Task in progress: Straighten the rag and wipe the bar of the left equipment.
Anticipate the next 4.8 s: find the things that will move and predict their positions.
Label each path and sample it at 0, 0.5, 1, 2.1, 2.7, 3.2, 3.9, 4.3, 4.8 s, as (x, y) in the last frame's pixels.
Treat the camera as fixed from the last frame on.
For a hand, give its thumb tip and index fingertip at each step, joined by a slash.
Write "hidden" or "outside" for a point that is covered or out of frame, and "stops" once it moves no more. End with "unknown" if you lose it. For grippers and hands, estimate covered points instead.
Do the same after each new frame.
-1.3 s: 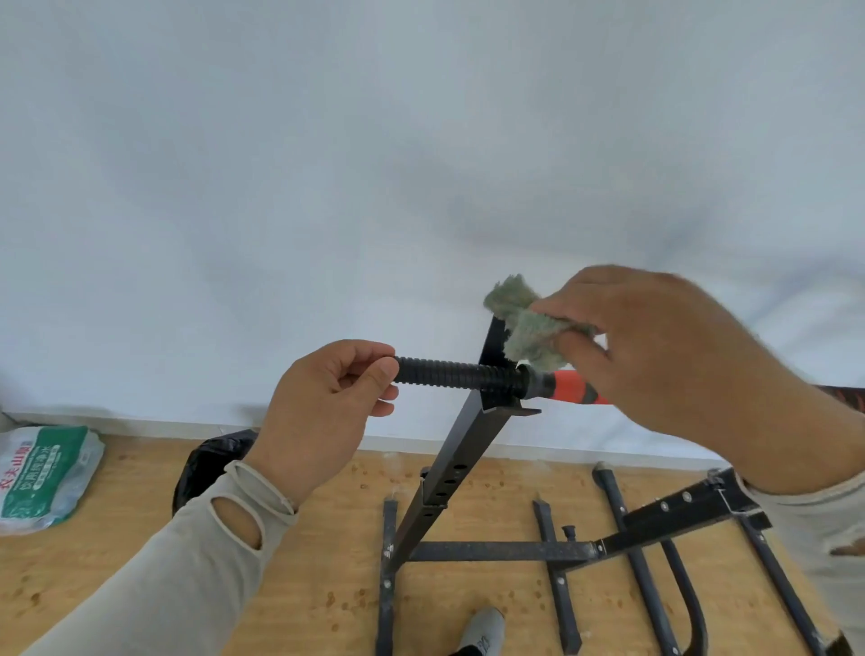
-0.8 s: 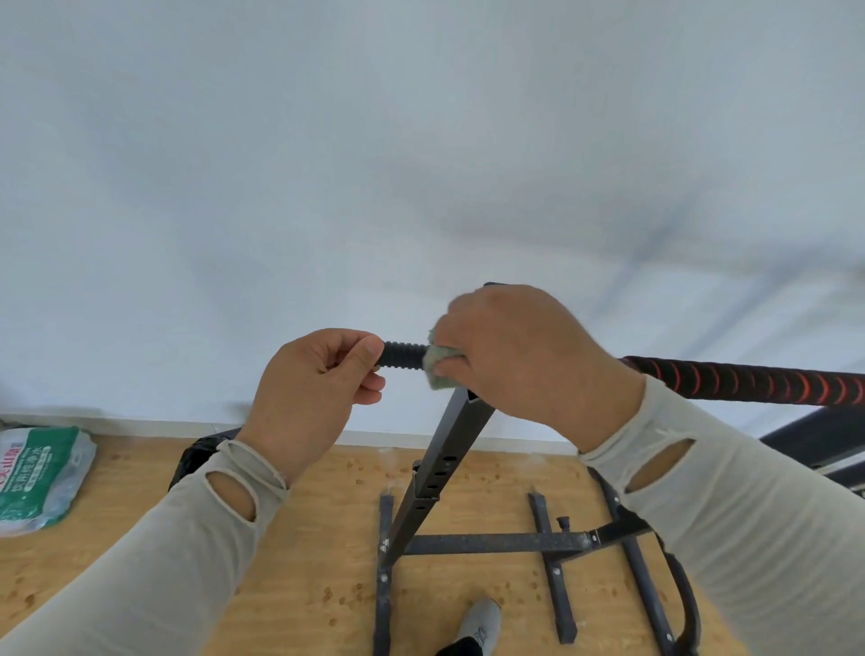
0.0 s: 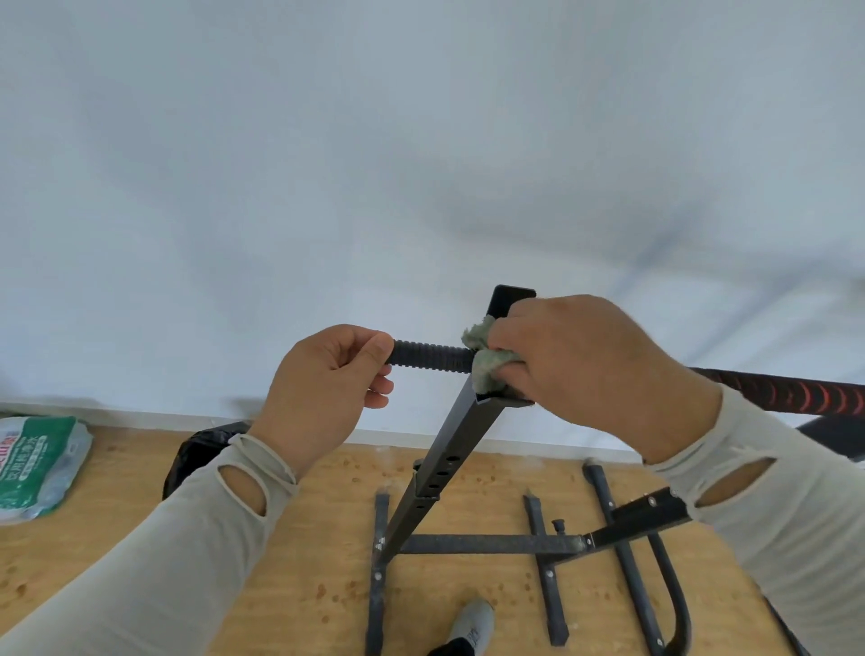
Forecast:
green rag: (488, 358) (454, 355) (417, 356) (410, 361) (391, 354) (507, 340) (604, 409) (596, 425) (505, 458)
left hand: (379, 335)/(388, 348) (379, 342)/(388, 344) (381, 352)/(388, 344) (381, 351)/(393, 369) (373, 344)/(390, 372) (380, 338)/(390, 354) (628, 374)/(564, 377) (562, 396)/(514, 347) (479, 399)/(515, 414)
right hand: (486, 354)/(501, 355) (468, 352)/(466, 356) (431, 350)/(438, 361) (411, 345)/(442, 373) (405, 347)/(412, 363) (520, 314)/(535, 350) (659, 332)/(577, 363) (657, 362)/(623, 368) (538, 426)/(543, 378)

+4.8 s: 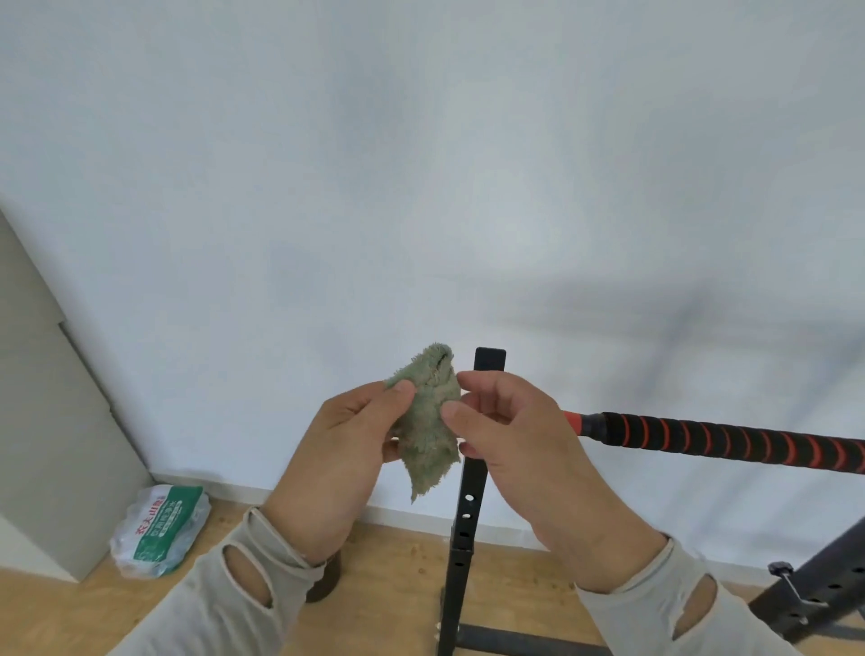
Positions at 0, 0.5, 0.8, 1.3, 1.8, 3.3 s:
green rag: (427, 417) (422, 410) (412, 421) (418, 371) (419, 348) (425, 412)
left hand: (406, 379)/(436, 395) (354, 356)/(385, 392) (353, 348)/(377, 387) (341, 343)/(356, 370) (338, 304)/(361, 324) (415, 396)/(413, 391)
right hand: (444, 399)/(453, 377) (477, 397)/(462, 406) (446, 414)/(460, 385) (497, 346)/(478, 347) (503, 314)/(480, 327) (470, 401)/(464, 403)

